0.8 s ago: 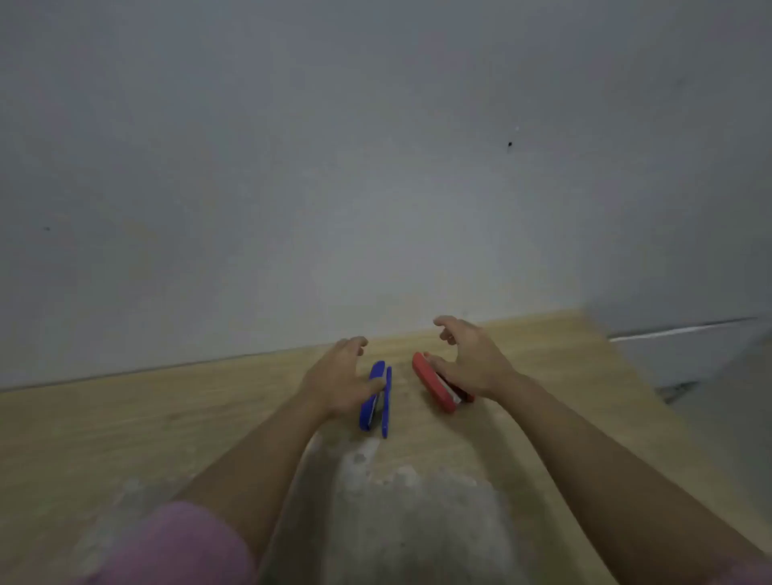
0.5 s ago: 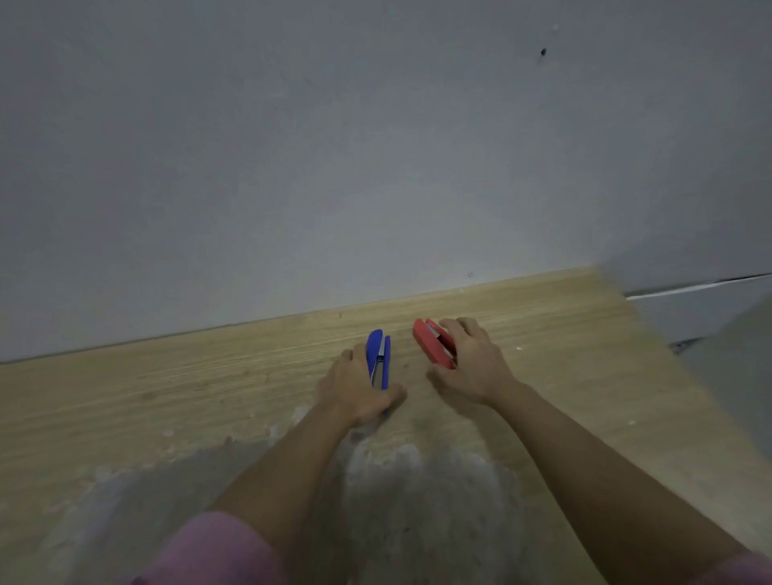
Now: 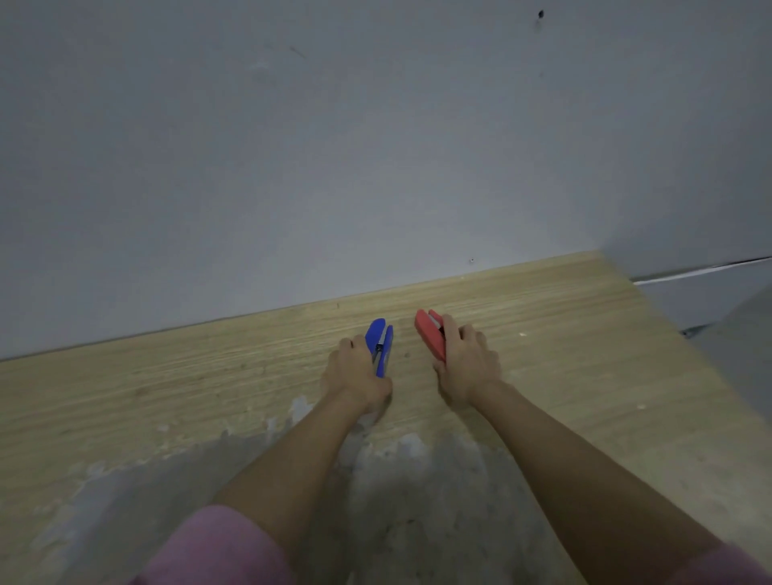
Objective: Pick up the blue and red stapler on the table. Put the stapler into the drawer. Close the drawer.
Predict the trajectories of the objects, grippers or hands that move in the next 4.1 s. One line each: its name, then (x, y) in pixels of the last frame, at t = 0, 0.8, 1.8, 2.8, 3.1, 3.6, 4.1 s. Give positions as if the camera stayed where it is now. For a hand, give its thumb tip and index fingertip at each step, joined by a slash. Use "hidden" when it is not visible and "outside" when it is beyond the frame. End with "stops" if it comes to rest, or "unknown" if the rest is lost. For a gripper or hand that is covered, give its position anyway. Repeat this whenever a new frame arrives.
blue stapler: (379, 347) outside outside outside outside outside hidden
red stapler: (432, 335) outside outside outside outside outside hidden
left hand: (387, 379)/(363, 349) outside/(535, 531) outside outside outside outside outside
right hand: (436, 360)/(445, 314) outside/(590, 512) outside outside outside outside outside

